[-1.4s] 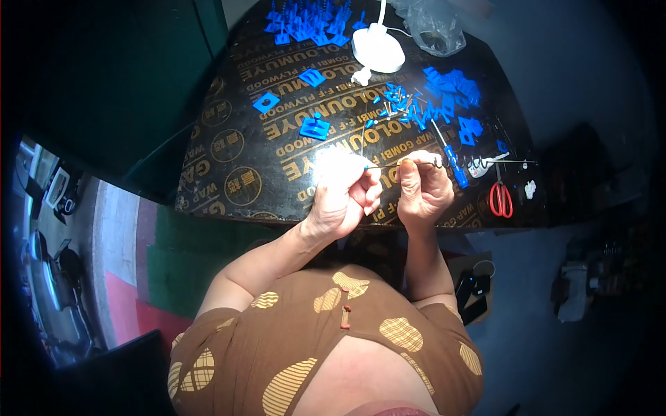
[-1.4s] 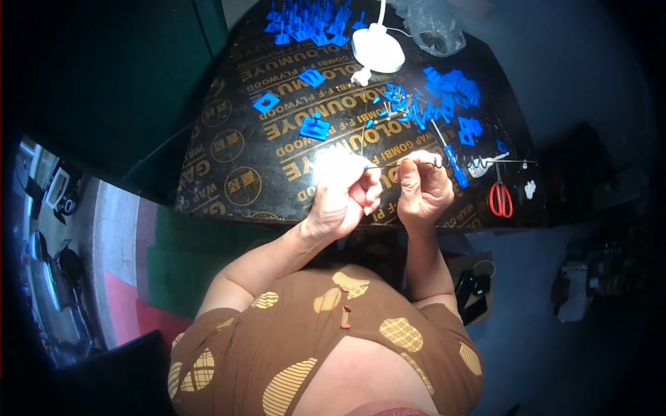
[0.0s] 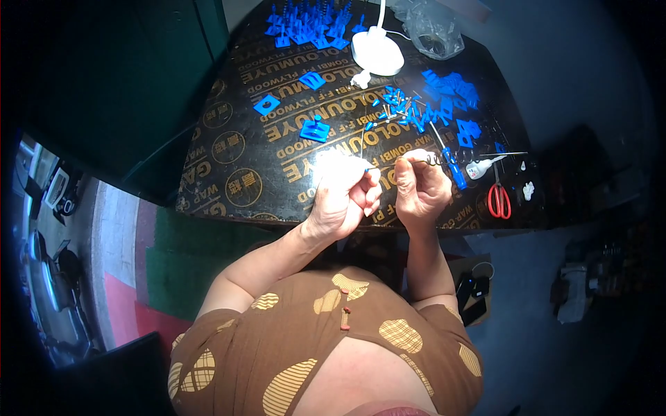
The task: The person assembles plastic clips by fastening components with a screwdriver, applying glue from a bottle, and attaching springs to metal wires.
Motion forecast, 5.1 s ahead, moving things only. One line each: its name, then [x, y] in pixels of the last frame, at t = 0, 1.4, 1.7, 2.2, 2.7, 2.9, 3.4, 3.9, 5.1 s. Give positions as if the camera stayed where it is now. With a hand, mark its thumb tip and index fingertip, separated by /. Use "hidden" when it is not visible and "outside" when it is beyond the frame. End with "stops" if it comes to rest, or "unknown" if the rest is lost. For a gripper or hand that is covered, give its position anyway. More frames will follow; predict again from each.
thin metal wire with black coil spring: [452, 158] [443, 128] [451, 134] [428, 140] [421, 139] [417, 135] [414, 134] stops
tiny blue plastic cap: [366, 171] [375, 169] [385, 177] [385, 177] [385, 177] [385, 177] [385, 177] [385, 177] hidden
left hand: [355, 162]/[368, 172] [359, 165]/[378, 170] [368, 172]/[376, 158] [361, 169]/[363, 157] [364, 172]/[368, 161] [366, 171]/[369, 163] [393, 125]/[398, 108] [414, 117]/[419, 106] [149, 133]/[149, 129]

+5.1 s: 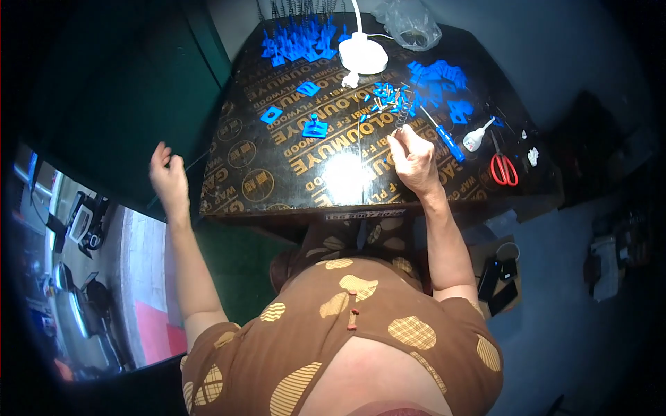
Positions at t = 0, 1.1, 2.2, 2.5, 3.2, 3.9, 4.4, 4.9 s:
left hand: [172, 149]/[170, 147] [317, 158]/[321, 142] [367, 169]/[369, 152] [364, 169]/[369, 156] stops

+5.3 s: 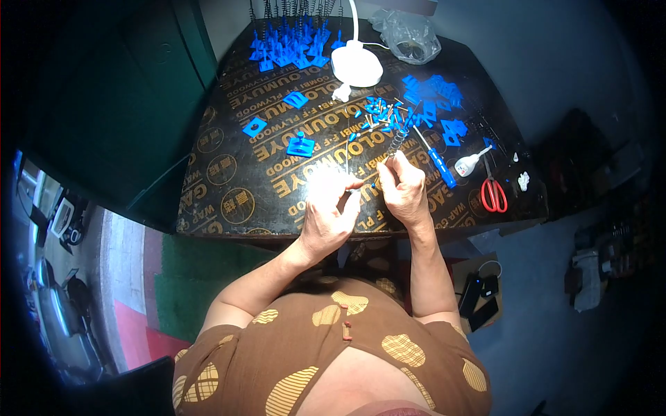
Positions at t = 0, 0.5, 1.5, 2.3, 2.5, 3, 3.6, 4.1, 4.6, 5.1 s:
thin metal wire with black coil spring: [400, 138] [399, 139] [387, 135] [393, 127] [391, 129] [394, 124] [404, 121] [405, 121] [405, 120] [379, 127]
left hand: [352, 195]/[358, 183] [353, 196]/[358, 183] [386, 155]/[382, 142] [382, 154]/[384, 146] [379, 158]/[380, 143] [314, 174]/[321, 177] [314, 176]/[323, 177] [310, 178]/[317, 181] stops
right hand: [381, 166]/[386, 172] [380, 167]/[386, 173] [377, 169]/[377, 162] [387, 134]/[391, 129] [387, 131]/[389, 132] [385, 126]/[389, 130] [395, 123]/[396, 127] [397, 122]/[398, 128] [396, 119]/[398, 128] [369, 134]/[372, 142]

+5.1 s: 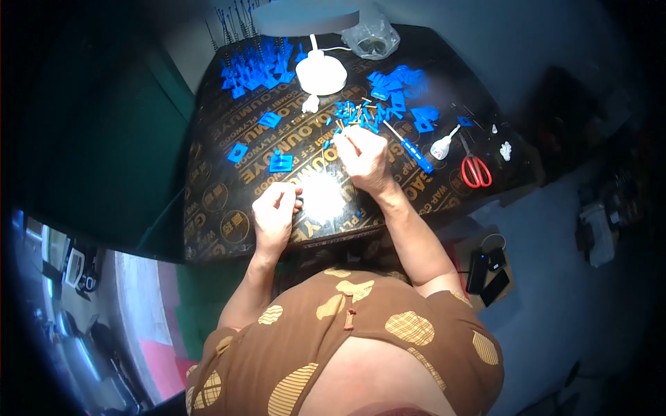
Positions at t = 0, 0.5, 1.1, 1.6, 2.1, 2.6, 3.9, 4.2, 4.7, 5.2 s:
thin metal wire with black coil spring: [346, 131] [369, 125] [372, 129] [375, 124] [372, 125] [375, 123] [381, 120] stops
right hand: [338, 140]/[342, 146] [360, 125]/[363, 129] [360, 130]/[365, 135] [367, 125]/[368, 130] [364, 125]/[366, 132] [365, 128]/[368, 137] [369, 123]/[374, 124] stops

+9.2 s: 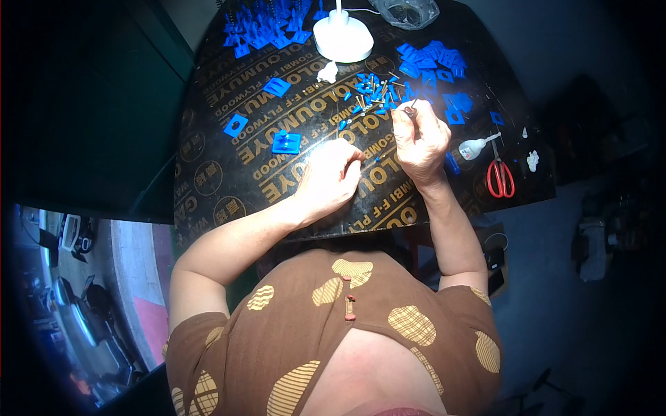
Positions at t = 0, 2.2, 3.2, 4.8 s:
thin metal wire with black coil spring: [410, 110] hidden [412, 109] [398, 117]

